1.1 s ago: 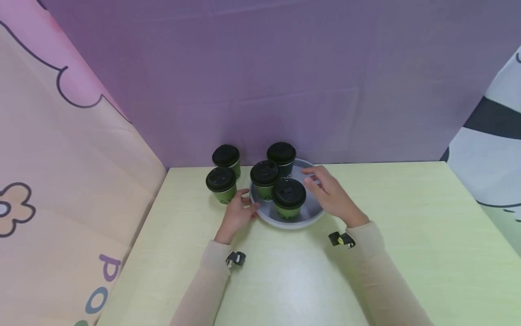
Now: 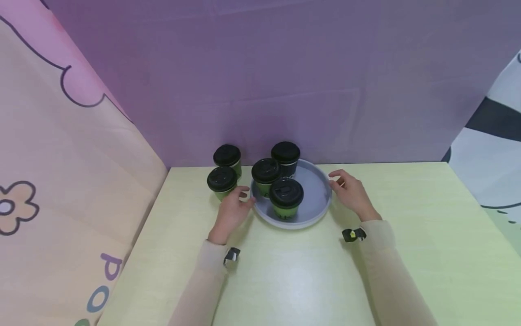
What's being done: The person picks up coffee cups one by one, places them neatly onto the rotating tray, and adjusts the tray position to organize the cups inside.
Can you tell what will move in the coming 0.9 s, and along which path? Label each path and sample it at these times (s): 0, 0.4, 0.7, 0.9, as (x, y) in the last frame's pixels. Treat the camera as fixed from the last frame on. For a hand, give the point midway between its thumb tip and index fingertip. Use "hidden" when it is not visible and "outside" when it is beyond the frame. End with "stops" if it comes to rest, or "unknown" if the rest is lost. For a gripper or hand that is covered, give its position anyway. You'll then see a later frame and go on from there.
left hand: (253, 193) (243, 182) (229, 177) (227, 176)

